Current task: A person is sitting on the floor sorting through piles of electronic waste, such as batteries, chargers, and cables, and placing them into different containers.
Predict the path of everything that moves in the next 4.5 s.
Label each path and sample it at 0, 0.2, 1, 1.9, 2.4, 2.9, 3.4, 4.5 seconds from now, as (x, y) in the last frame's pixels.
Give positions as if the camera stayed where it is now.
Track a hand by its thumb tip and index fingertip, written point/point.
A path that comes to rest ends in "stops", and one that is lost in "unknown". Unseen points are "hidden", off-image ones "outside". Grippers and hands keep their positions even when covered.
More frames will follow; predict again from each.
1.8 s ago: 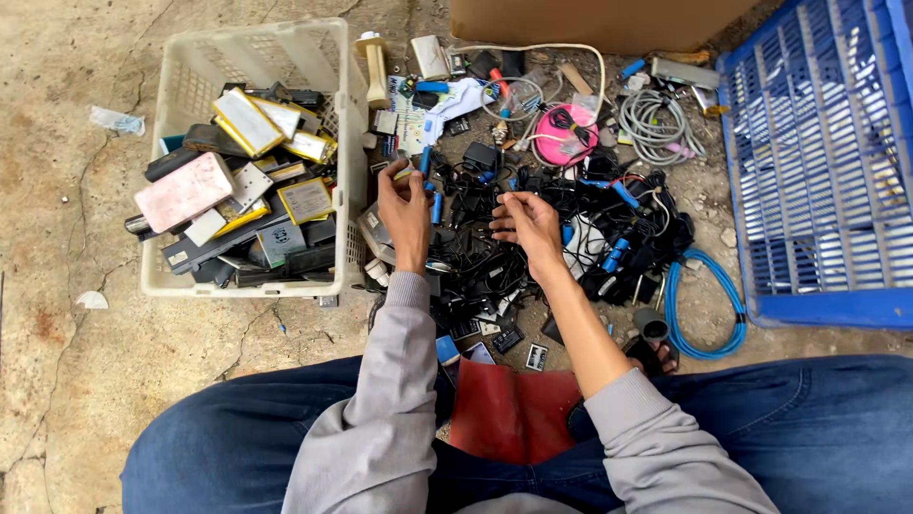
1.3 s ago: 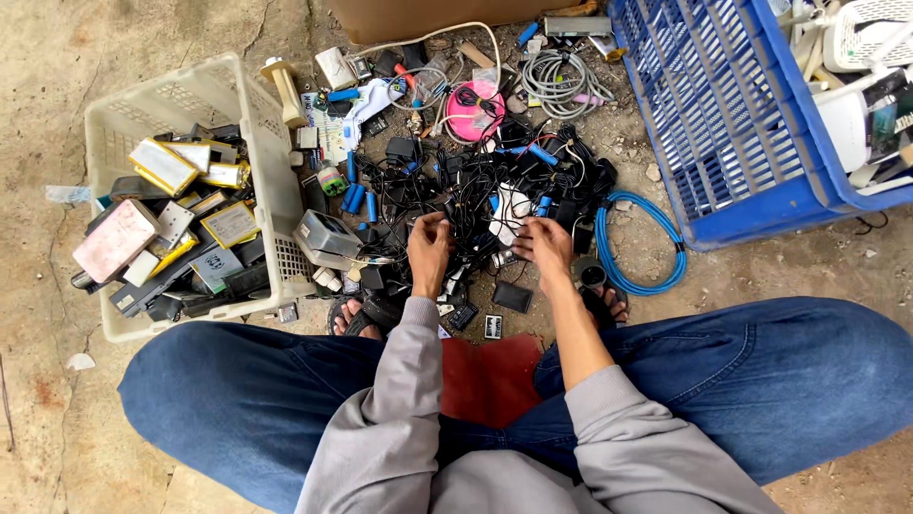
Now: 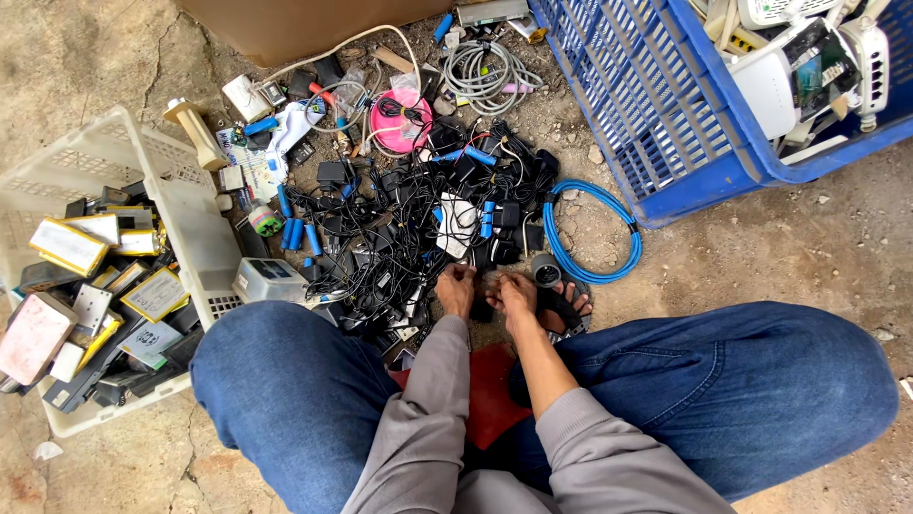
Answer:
black phone battery with barcode: hidden hidden (450, 240) (424, 214) (427, 225) (418, 226) (419, 225) (375, 188)
left hand: (474, 267)/(472, 269) (451, 276)/(454, 278) (419, 253)/(421, 236) (379, 235)/(383, 206) (384, 235)/(394, 216) (372, 236)/(381, 211) (372, 233)/(382, 211) (339, 234)/(323, 189)
right hand: (501, 273)/(500, 274) (490, 270)/(492, 271) (471, 238)/(474, 224) (458, 186)/(461, 193) (451, 201)/(453, 200) (447, 206)/(443, 203) (452, 203)/(446, 201) (427, 210)/(423, 178)

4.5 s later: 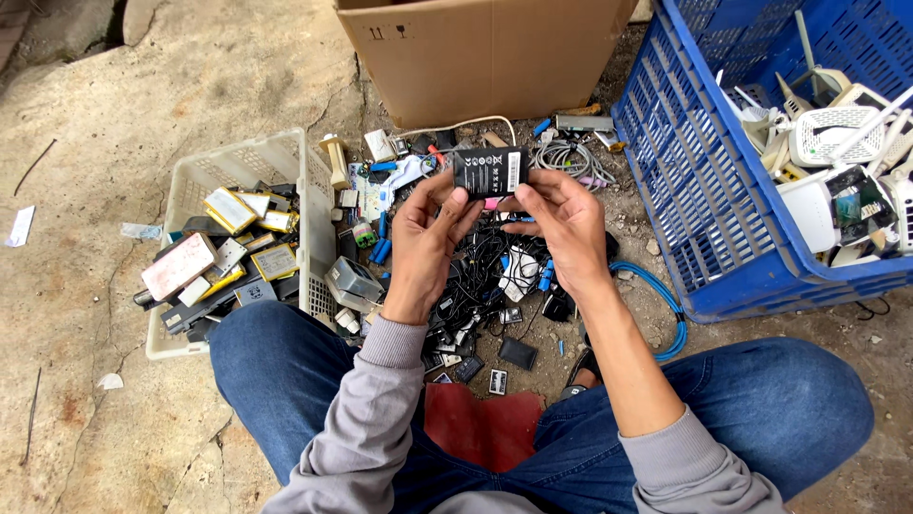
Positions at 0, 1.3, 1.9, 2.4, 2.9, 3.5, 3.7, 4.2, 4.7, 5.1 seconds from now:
black phone battery with barcode: (489, 171) (487, 180) (492, 181) (492, 182) (490, 184) (434, 193) (364, 213) (257, 237) (241, 241) (240, 235)
left hand: (461, 192)/(458, 167) (450, 206)/(452, 184) (456, 207)/(457, 183) (456, 207)/(457, 183) (457, 212)/(453, 184) (388, 219)/(384, 199) (314, 238)/(310, 225) (211, 248)/(203, 243) (213, 250)/(211, 239) (349, 240)/(351, 230)
right hand: (517, 189)/(518, 175) (517, 200)/(513, 188) (521, 200)/(518, 189) (521, 201)/(519, 186) (519, 203)/(518, 189) (448, 205)/(448, 194) (366, 223)/(368, 210) (252, 240)/(261, 242) (291, 223)/(293, 229) (430, 200)/(426, 205)

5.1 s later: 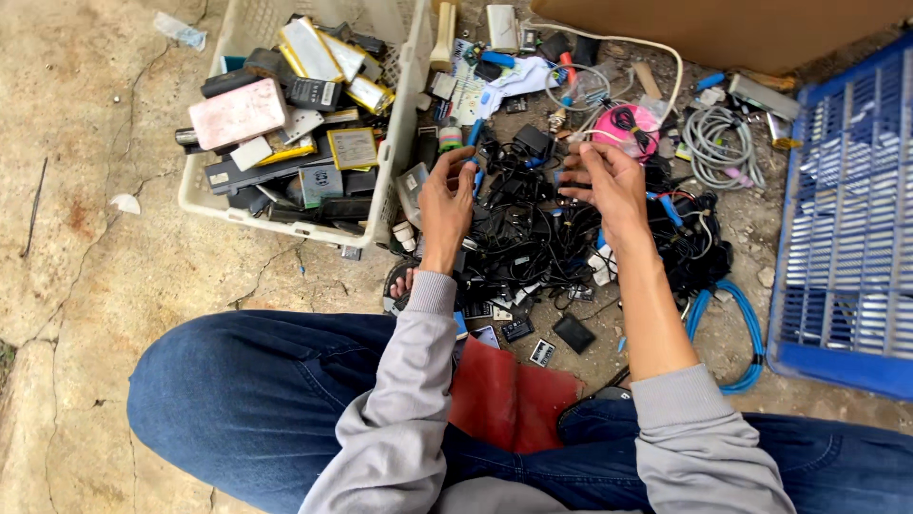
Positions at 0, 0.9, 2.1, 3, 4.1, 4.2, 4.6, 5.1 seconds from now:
black battery with dirty brown film: hidden hidden (543, 205) (777, 166) outside outside outside (886, 191)
left hand: (467, 165)/(472, 151) (505, 230)/(506, 231) (535, 205)/(524, 206) (734, 177)/(730, 147) (862, 153)/(870, 92) (849, 153)/(860, 93) (850, 163)/(855, 99) (813, 215)/(826, 151)
right hand: (584, 150)/(572, 152) (648, 278)/(636, 275) (624, 266)/(614, 264) (822, 202)/(816, 181) outside outside outside (899, 259)/outside

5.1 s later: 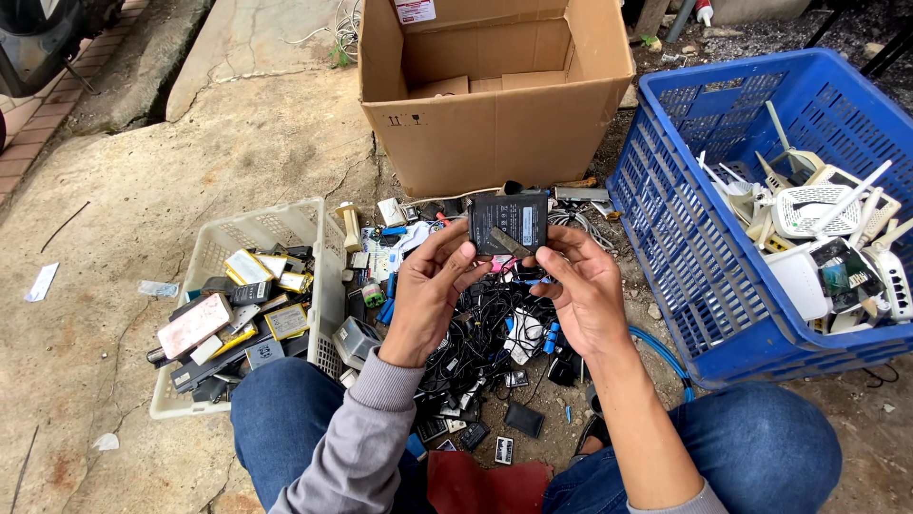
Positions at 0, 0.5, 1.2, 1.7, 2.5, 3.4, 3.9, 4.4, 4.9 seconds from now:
black battery with dirty brown film: (508, 224) (508, 241) (508, 243) (507, 243) (504, 252) (504, 252) (508, 253) (521, 265) (519, 266)
left hand: (471, 246)/(469, 217) (471, 266)/(470, 236) (471, 266)/(470, 236) (471, 265)/(471, 236) (460, 254)/(474, 233) (477, 265)/(479, 241) (472, 266)/(474, 241) (485, 275)/(488, 251) (486, 273)/(485, 246)
right hand: (543, 253)/(545, 231) (545, 269)/(548, 250) (545, 270)/(546, 250) (544, 272)/(544, 252) (539, 271)/(540, 235) (512, 283)/(516, 254) (531, 285)/(522, 255) (562, 262)/(577, 239) (565, 260)/(570, 254)

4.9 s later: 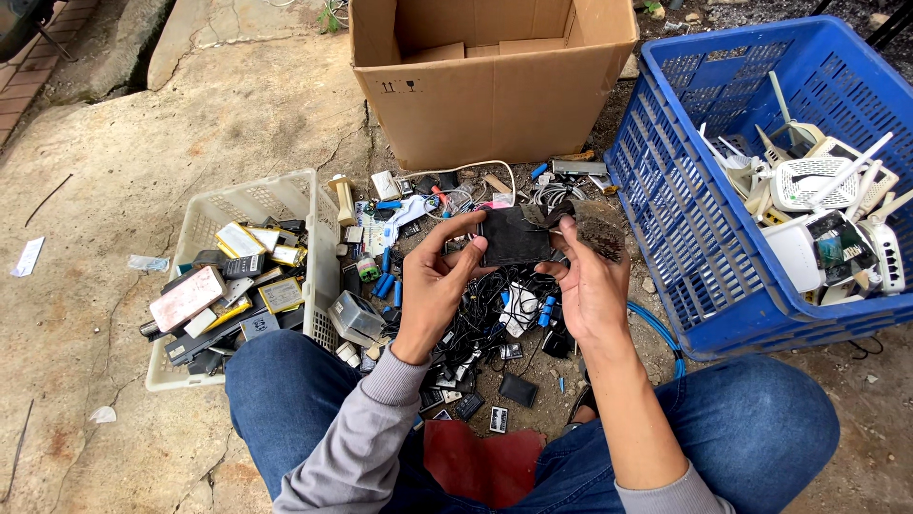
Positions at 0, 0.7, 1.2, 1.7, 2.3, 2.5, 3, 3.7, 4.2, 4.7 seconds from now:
black battery with dirty brown film: (515, 236) (459, 229) (305, 260) (241, 327) stops
left hand: (482, 240)/(482, 213) (418, 238)/(404, 207) (252, 278)/(247, 266) (179, 322)/(149, 313) (310, 273)/(299, 260) (369, 260)/(358, 245) (430, 303)/(428, 301) (441, 330)/(434, 324) (428, 351)/(429, 349) (419, 348)/(413, 337)
right hand: (563, 229)/(567, 223) (498, 236)/(493, 213) (316, 259)/(319, 252) (268, 286)/(271, 284) (424, 244)/(418, 244) (476, 245)/(469, 245) (522, 269)/(515, 267) (491, 303)/(487, 303) (451, 329)/(444, 322) (452, 345)/(457, 343)

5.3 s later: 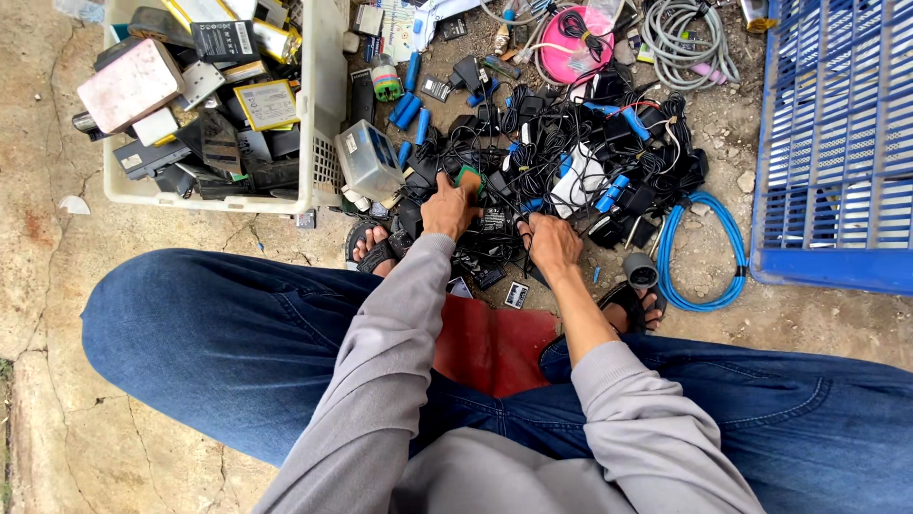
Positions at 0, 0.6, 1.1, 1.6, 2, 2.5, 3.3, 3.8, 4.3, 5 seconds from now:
black battery with pull tab: hidden hidden (486, 162) (656, 21) outside outside outside (851, 12) (740, 111) (753, 127)
small green and copper circuit board: (468, 181) (469, 183) (477, 209) (477, 209) (477, 209) (477, 209) (477, 209) (477, 209) hidden hidden
left hand: (482, 213)/(469, 198) (477, 217)/(464, 204) (470, 154)/(463, 146) (602, 41)/outside outside outside outside (702, 43)/outside (620, 125)/(642, 75) (644, 147)/(664, 93)
right hand: (520, 234)/(534, 244) (521, 228)/(529, 233) (507, 175)/(506, 167) (703, 58)/(687, 28) outside outside outside outside (807, 188)/(811, 127) (822, 194)/(826, 132)

